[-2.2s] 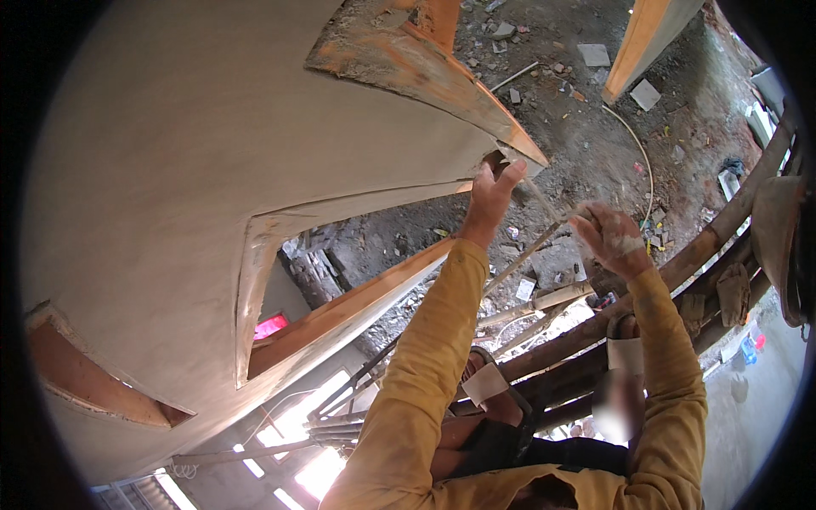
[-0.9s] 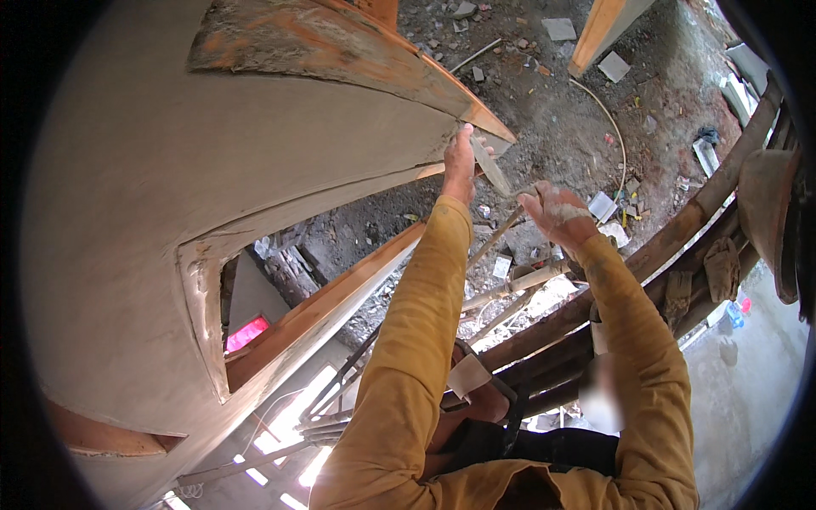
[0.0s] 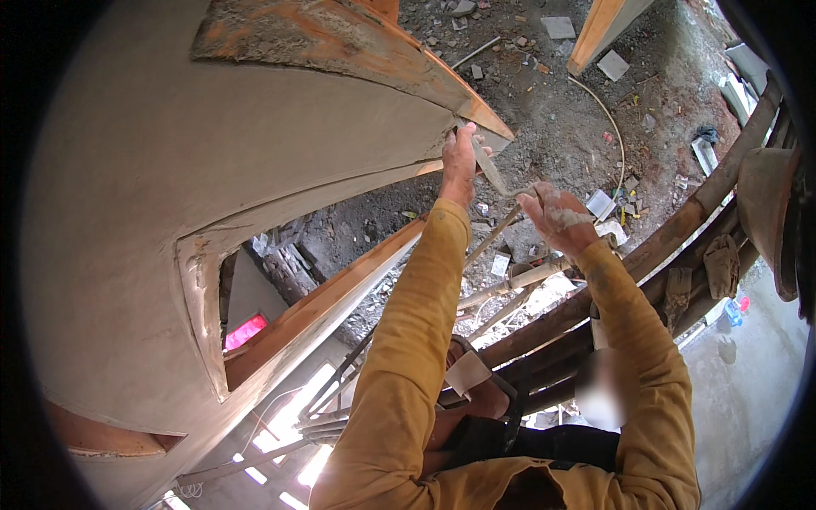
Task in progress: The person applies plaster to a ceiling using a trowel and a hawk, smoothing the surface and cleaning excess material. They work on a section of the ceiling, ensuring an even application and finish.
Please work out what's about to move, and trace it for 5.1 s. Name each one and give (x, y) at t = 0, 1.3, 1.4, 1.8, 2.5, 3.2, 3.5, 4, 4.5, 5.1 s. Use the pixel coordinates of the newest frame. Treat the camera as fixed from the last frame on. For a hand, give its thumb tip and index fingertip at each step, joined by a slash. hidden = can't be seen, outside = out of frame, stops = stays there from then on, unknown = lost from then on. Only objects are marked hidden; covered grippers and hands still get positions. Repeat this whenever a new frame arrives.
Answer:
pointed steel trowel: (491, 170) (494, 174) (496, 178) (491, 173) (488, 171) (485, 172) (484, 174) (481, 176) (478, 178) (473, 180)
left hand: (470, 125)/(472, 129) (474, 124)/(476, 128) (480, 126)/(478, 130) (471, 123)/(471, 127) (464, 123)/(469, 127) (457, 119)/(463, 123) (455, 119)/(461, 123) (452, 118)/(456, 121) (447, 118)/(452, 121) (437, 115)/(442, 114)
right hand: (524, 199)/(537, 200) (523, 214)/(533, 206) (526, 213)/(535, 208) (528, 213)/(527, 202) (529, 206)/(531, 205) (526, 208)/(535, 203) (525, 212)/(535, 207) (526, 216)/(532, 209) (529, 220)/(534, 213) (529, 229)/(534, 218)

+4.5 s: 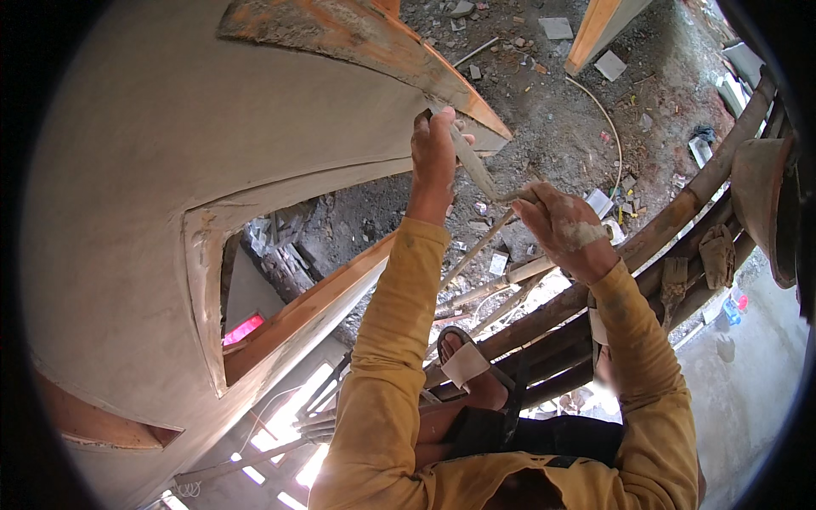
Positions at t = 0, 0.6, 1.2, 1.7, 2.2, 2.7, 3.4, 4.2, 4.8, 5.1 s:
pointed steel trowel: (474, 167) (469, 168) (579, 206) (552, 132) (517, 70) (497, 68) (504, 78) (511, 99) (516, 100) (535, 123)
left hand: (444, 110)/(450, 114) (434, 106)/(439, 107) (522, 155)/(524, 142) (459, 207)/(464, 207) (525, 299)/(508, 292) (560, 320)/(532, 301) stops
right hand: (524, 207)/(529, 201) (524, 214)/(529, 204) (653, 250)/(659, 225) (604, 186)/(615, 162) (560, 110)/(571, 91) (559, 99)/(572, 87) (553, 112)/(565, 101) (556, 127)/(565, 118) (558, 126)/(564, 114) (579, 152)/(584, 147)

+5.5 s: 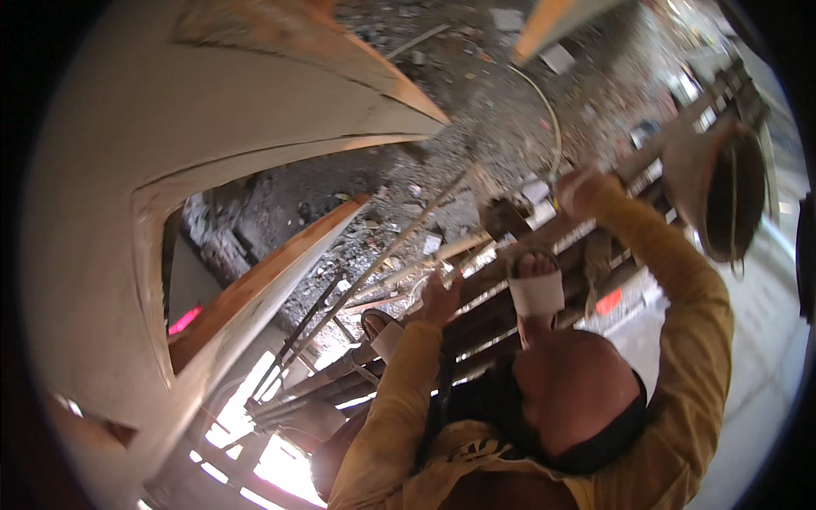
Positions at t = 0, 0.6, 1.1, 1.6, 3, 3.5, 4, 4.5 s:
pointed steel trowel: (533, 166) (626, 209) (603, 194) stops
plaster-caked paintbrush: (597, 260) (597, 260) (594, 254) (598, 258) (331, 71) (343, 98) (394, 105) (322, 14)
left hand: (459, 277)/(438, 266) (449, 239)/(431, 229) (448, 238)/(435, 230) (381, 269)/(367, 247) (346, 352)/(337, 347) (342, 334)/(336, 328) (351, 325)/(342, 317) (348, 326)/(338, 319)
right hand: (564, 198)/(566, 194) (600, 253)/(612, 245) (604, 253)/(619, 243) (519, 264)/(524, 249) (391, 106)/(395, 119) (370, 109)/(381, 125) (406, 121)/(416, 130) (352, 103)/(350, 59)

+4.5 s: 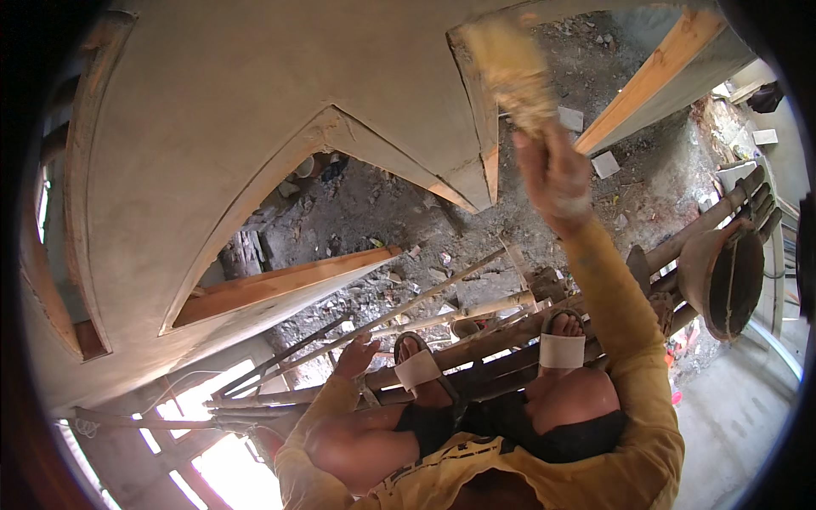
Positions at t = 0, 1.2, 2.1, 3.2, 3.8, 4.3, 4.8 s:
pointed steel trowel: (637, 269) (637, 269) (635, 283) (506, 154) (502, 149) (502, 155) (505, 157)
plaster-caked paintbrush: (516, 76) (586, 267) (599, 335) stops
left hand: (380, 343)/(369, 336) (374, 339)/(367, 335) (385, 314)/(375, 306) (522, 130)/(472, 104) (518, 121)/(467, 98) (514, 130)/(471, 109) (511, 129)/(471, 110)
right hand: (519, 144)/(532, 116) (585, 311)/(597, 300) (622, 334)/(639, 326) (535, 208)/(533, 196) (537, 198)/(534, 185) stops

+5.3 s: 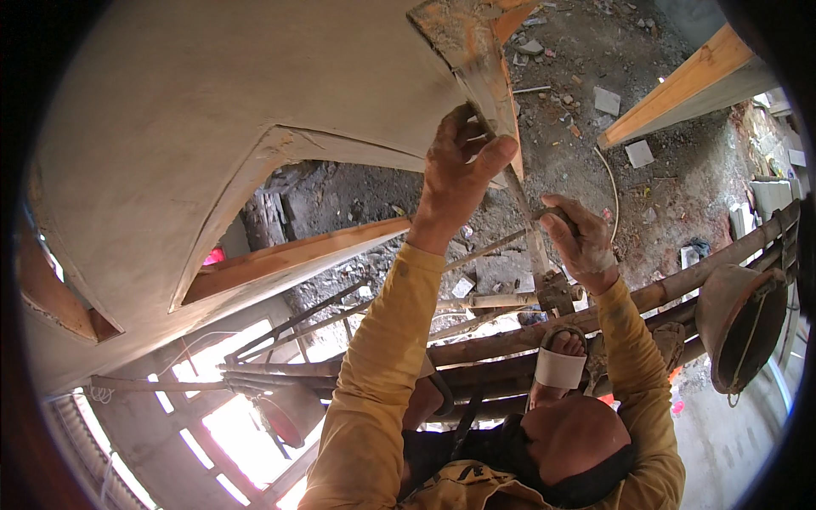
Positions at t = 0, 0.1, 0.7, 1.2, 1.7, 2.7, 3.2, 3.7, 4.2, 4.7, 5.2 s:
pointed steel trowel: (510, 176) (509, 177) (512, 179) (512, 180) (514, 184) (515, 187) (514, 189) (515, 190) (517, 192) (525, 237) (651, 267)
left hand: (512, 141)/(477, 110) (509, 142)/(478, 111) (515, 147)/(480, 115) (512, 145)/(479, 116) (513, 149)/(488, 125) (511, 154)/(492, 133) (509, 155)/(494, 132) (509, 157)/(495, 139) (511, 161)/(501, 155) (487, 178)/(489, 179) (479, 278)/(472, 276)
right hand: (547, 219)/(548, 198) (547, 220)/(548, 200) (546, 224)/(550, 207) (546, 219)/(548, 200) (547, 219)/(549, 204) (542, 223)/(548, 209) (543, 225)/(548, 212) (542, 223)/(547, 212) (542, 222)/(547, 215) (564, 279)/(575, 265) (636, 325)/(649, 317)

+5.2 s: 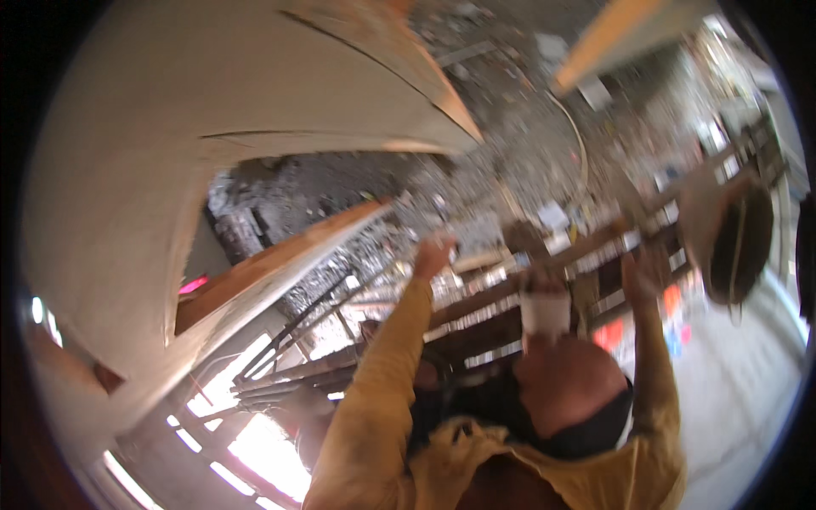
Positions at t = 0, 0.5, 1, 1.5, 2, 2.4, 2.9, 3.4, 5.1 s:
pointed steel trowel: (627, 198) (646, 272) hidden hidden hidden hidden hidden (616, 283) hidden
rectangular plastering float: hidden hidden (292, 432) (292, 432) (319, 441) (302, 444) (289, 338) (454, 173) (406, 96)
left hand: (454, 240)/(448, 240) (416, 239)/(410, 222) (332, 319)/(329, 312) (282, 424)/(280, 435) (313, 422)/(305, 430) (301, 418)/(297, 421) (297, 329)/(279, 312) (490, 190)/(457, 158) (449, 151)/(367, 67)
right hand: (622, 258)/(634, 248) (642, 327)/(655, 307) (580, 255)/(583, 235) (544, 236)/(545, 217) (541, 243)/(545, 225) (556, 220)/(559, 203) (340, 295)/(323, 266) (497, 197)/(492, 187) (430, 43)/(425, 56)

